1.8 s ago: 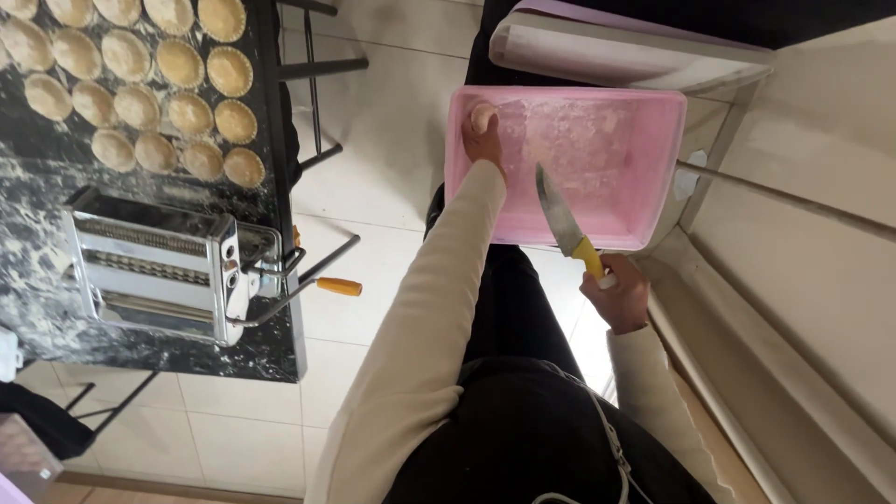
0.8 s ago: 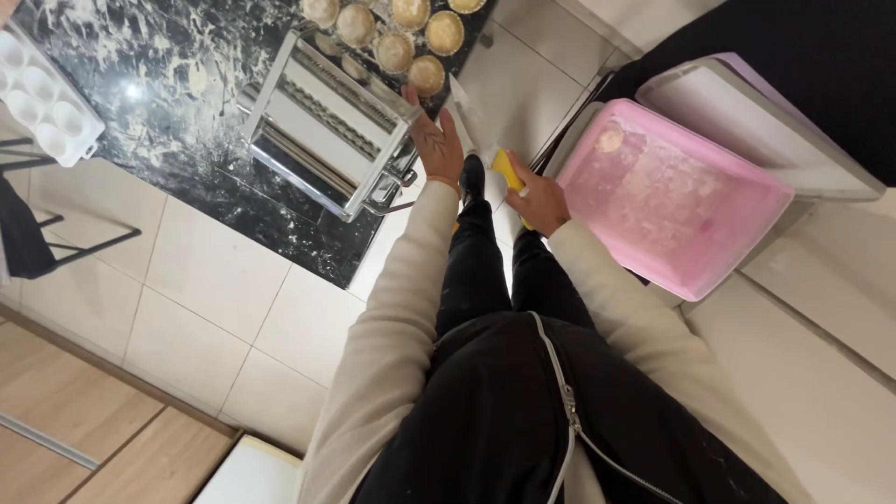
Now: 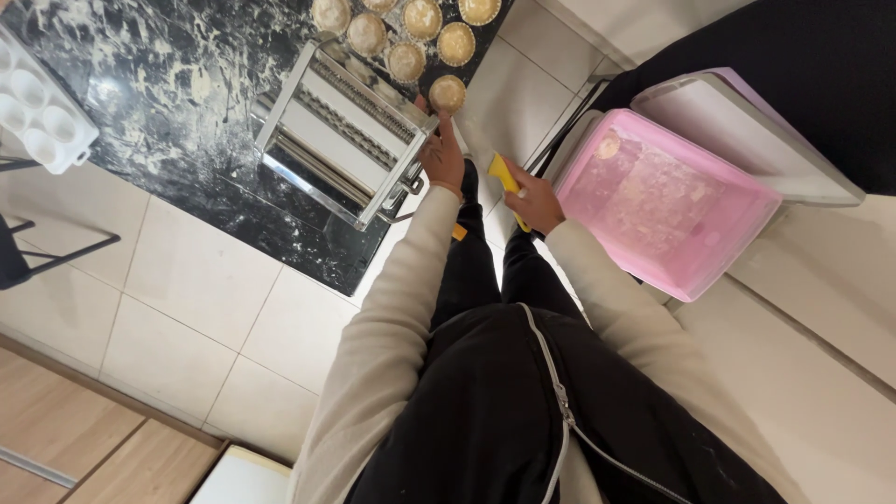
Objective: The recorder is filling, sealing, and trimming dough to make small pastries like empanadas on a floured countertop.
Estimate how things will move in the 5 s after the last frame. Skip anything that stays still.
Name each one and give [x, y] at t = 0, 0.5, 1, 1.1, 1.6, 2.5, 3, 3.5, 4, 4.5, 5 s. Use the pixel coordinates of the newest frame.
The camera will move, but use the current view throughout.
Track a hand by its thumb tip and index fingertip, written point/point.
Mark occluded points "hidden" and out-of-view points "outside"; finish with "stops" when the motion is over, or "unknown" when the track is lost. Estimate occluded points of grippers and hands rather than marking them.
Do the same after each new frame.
yellow-handled knife: [487, 157] [547, 171] [340, 157] [327, 167] [363, 154] stops
crumpled white paper towel: [521, 193] [584, 219] [548, 184] [537, 172] [483, 119] [476, 63] [448, 114] [597, 106] [745, 219] [726, 244] [672, 226]
round filled pastry: [447, 94] [480, 123] [385, 167] [382, 174] [437, 142] [426, 139] [427, 143] [499, 153] [622, 182] [596, 156] [601, 173]
left hand: [444, 114]/[428, 102] [477, 122]/[479, 105] [357, 174]/[373, 140] [373, 184]/[369, 146] [455, 154]/[441, 120] [390, 120]/[420, 114] [394, 103]/[450, 88] [493, 109]/[537, 109] [645, 174]/[644, 170] [618, 155]/[606, 141] [634, 190]/[623, 166]
right hand: [504, 195]/[503, 153] [569, 218]/[570, 173] [412, 190]/[411, 165] [399, 184]/[387, 151] [498, 126]/[487, 92] [486, 77]/[482, 42] [469, 123]/[457, 93] [607, 120]/[619, 99] [747, 226]/[763, 213] [732, 250]/[739, 237] [690, 223]/[676, 207]

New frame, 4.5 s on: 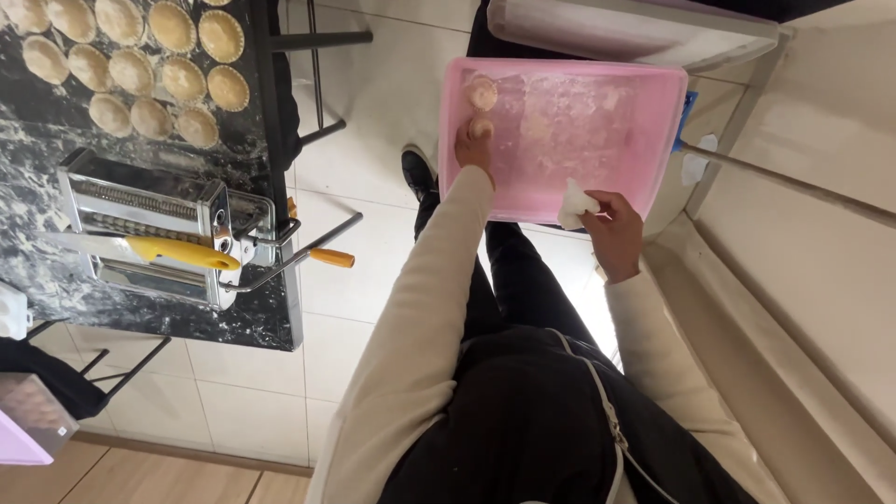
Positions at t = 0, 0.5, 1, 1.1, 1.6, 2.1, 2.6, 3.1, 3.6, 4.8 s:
yellow-handled knife: [137, 248] [137, 248] [137, 248] [159, 262] [328, 183] [335, 173] [320, 172] [375, 197] [579, 165] [523, 148]
crumpled white paper towel: [575, 204] [507, 206] [243, 271] [263, 262] [354, 223] [357, 207] [344, 197] [412, 234] [598, 215] [551, 192]
round filled pastry: [479, 129] [503, 139] stops
round filled pastry: [227, 87] [227, 87] [227, 87] [227, 87] [227, 87] [227, 87] [251, 109] [326, 139] [486, 154] [505, 171]
left hand: [486, 126]/[472, 115] [466, 178]/[452, 156] [180, 294]/[163, 286] [169, 298]/[149, 287] [246, 207]/[212, 175] [278, 142]/[224, 124] [275, 138]/[240, 120] [289, 135]/[315, 116] [494, 167]/[489, 146] [434, 149]/[433, 136]
right hand: [582, 209]/[588, 193] [525, 198]/[501, 188] [226, 273]/[223, 260] [187, 285]/[182, 265] [338, 220]/[328, 181] [343, 207]/[337, 166] [326, 201]/[315, 162] [397, 228]/[383, 196] [578, 204]/[596, 168] [529, 185]/[540, 145]

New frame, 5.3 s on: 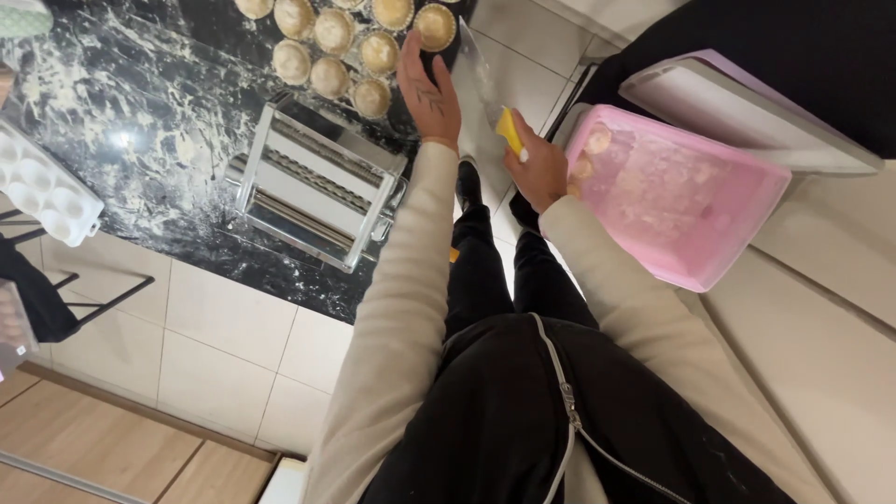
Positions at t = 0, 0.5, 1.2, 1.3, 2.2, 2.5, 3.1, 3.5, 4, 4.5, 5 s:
yellow-handled knife: [501, 115] [493, 110] [568, 147] [604, 154] [760, 250] [762, 248] [578, 122] [525, 95] [505, 84] [503, 94] [564, 135]
crumpled white paper towel: [522, 155] [515, 143] [586, 184] [627, 201] [777, 296] [778, 293] [599, 170] [543, 139] [527, 125] [534, 128] [589, 178]
round filled pastry: [434, 27] [434, 27] [517, 58] [561, 71] [655, 131] [633, 148] stops
round filled pastry: hidden hidden hidden hidden outside outside outside outside outside [451, 7] [478, 34]
left hand: [437, 58]/[417, 32] [458, 51]/[437, 22] [517, 65]/[512, 50] [561, 79]/[557, 66] [658, 134]/[641, 125] [647, 138]/[625, 135] [501, 79]/[488, 44] [465, 29]/outside [467, 24]/outside [446, 14]/outside [466, 30]/[481, 18]
right hand: [504, 152]/[515, 107] [497, 140]/[507, 95] [568, 178]/[580, 137] [609, 190]/[623, 151] [755, 282]/[785, 255] [755, 277]/[786, 249] [577, 163]/[592, 118] [524, 134]/[542, 91] [508, 120]/[522, 74] [510, 128]/[517, 84] [565, 172]/[578, 128]

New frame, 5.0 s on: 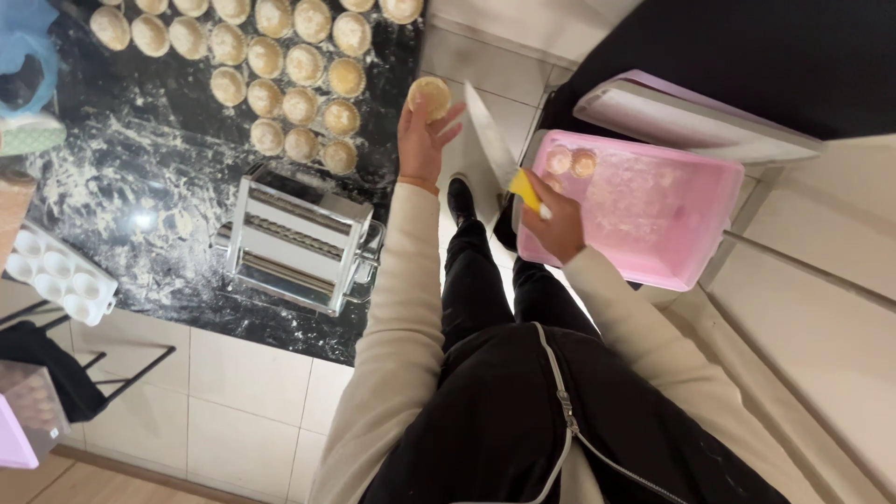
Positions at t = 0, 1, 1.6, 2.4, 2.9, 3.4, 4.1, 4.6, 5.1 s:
yellow-handled knife: [514, 175] [745, 259] [741, 255] [490, 108] [478, 116] [478, 124] [497, 154] [682, 223] [754, 267]
crumpled white paper towel: [543, 211] [763, 301] [761, 297] [513, 146] [500, 151] [504, 153] [531, 180] [703, 264] [775, 309]
round filled pastry: [428, 98] [596, 185] [598, 176] [603, 193] [606, 203] stops
round filled pastry: [400, 6] [400, 6] [400, 6] [400, 6] [400, 6] [400, 6] [447, 79] [628, 190] [633, 221]
left hand: [416, 97]/[430, 84] [623, 185]/[604, 173] [625, 176]/[622, 159] [437, 79]/[417, 53] [444, 76]/[418, 44] [442, 74]/[422, 38] [449, 77]/[432, 65] [619, 196]/[615, 178] [626, 214]/[629, 211]
right hand: [521, 208]/[525, 168] [739, 288]/[763, 256] [736, 286]/[759, 253] [493, 145]/[505, 101] [483, 148]/[496, 106] [481, 153]/[488, 114] [504, 186]/[506, 145] [679, 255]/[701, 224] [751, 298]/[776, 267]

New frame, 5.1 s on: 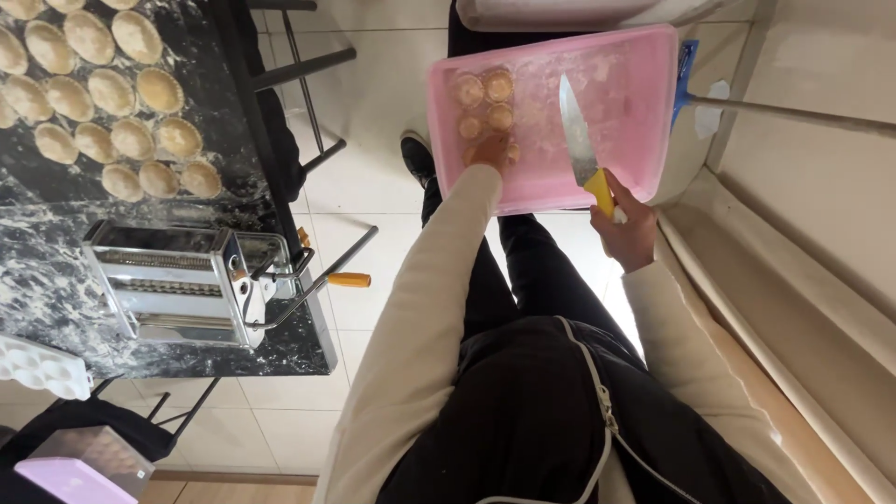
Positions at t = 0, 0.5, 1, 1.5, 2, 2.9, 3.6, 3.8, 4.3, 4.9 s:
yellow-handled knife: [589, 175] [578, 169] [426, 132] [340, 147] [352, 157] [360, 163] [554, 140] [619, 165] [647, 190] [611, 171]
crumpled white paper towel: [619, 214] [608, 206] [430, 180] [319, 195] [327, 198] [341, 205] [575, 203] [655, 218] [700, 224] [655, 210]
round filled pastry: [507, 151] [503, 149] hidden hidden hidden hidden [503, 186] stops
round filled pastry: [160, 90] [160, 90] [160, 90] [160, 90] [160, 90] [207, 157] [437, 131] [517, 106] [565, 69] [542, 131]
left hand: [509, 144]/[512, 139] [508, 152]/[504, 134] [340, 155]/[325, 140] [206, 159]/[163, 151] [208, 157]/[168, 152] [221, 170]/[222, 148] [455, 122]/[441, 102] [525, 97]/[515, 89] [561, 75]/[552, 71] [523, 109]/[528, 97]
right hand: [595, 209]/[609, 169] [581, 205]/[593, 164] [411, 186]/[395, 141] [307, 205]/[283, 165] [309, 210]/[294, 172] [324, 219]/[304, 182] [545, 199]/[552, 152] [627, 210]/[646, 166] [672, 222]/[693, 178] [625, 210]/[637, 164]

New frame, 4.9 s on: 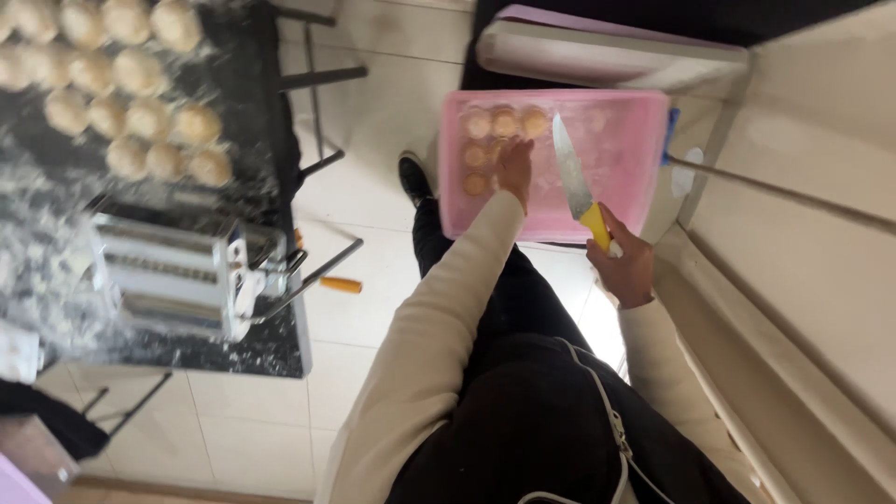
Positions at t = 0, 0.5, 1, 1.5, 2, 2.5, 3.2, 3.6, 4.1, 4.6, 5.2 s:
yellow-handled knife: [585, 211] [350, 176] [320, 177] [334, 183] [327, 189] [223, 254] [214, 304] stops
crumpled white paper towel: [615, 248] [390, 193] [357, 192] [372, 192] [368, 205] [272, 252] [305, 149] [287, 163] [289, 162] [302, 131] [304, 177]
round filled pastry: [197, 123] [197, 123] [197, 123] [286, 135] [294, 139] [331, 144] [357, 144] [356, 147] [354, 151] [356, 149] [359, 172]
left hand: [516, 142]/[522, 133] [294, 168]/[269, 152] [278, 162]/[234, 156] [280, 165]/[244, 148] [272, 151]/[280, 131] [296, 189]/[278, 187] [322, 167]/[332, 149] [323, 167]/[330, 147] [320, 170]/[326, 148] [321, 169]/[330, 151] [303, 161]/[332, 137]
right hand: [590, 244]/[605, 205] [373, 201]/[360, 161] [342, 201]/[322, 163] [354, 204]/[338, 170] [355, 212]/[329, 174] [271, 265]/[223, 244] [308, 154]/[291, 134] [284, 154]/[271, 137] [285, 151]/[271, 130] [302, 132]/[287, 118] [311, 167]/[294, 152]

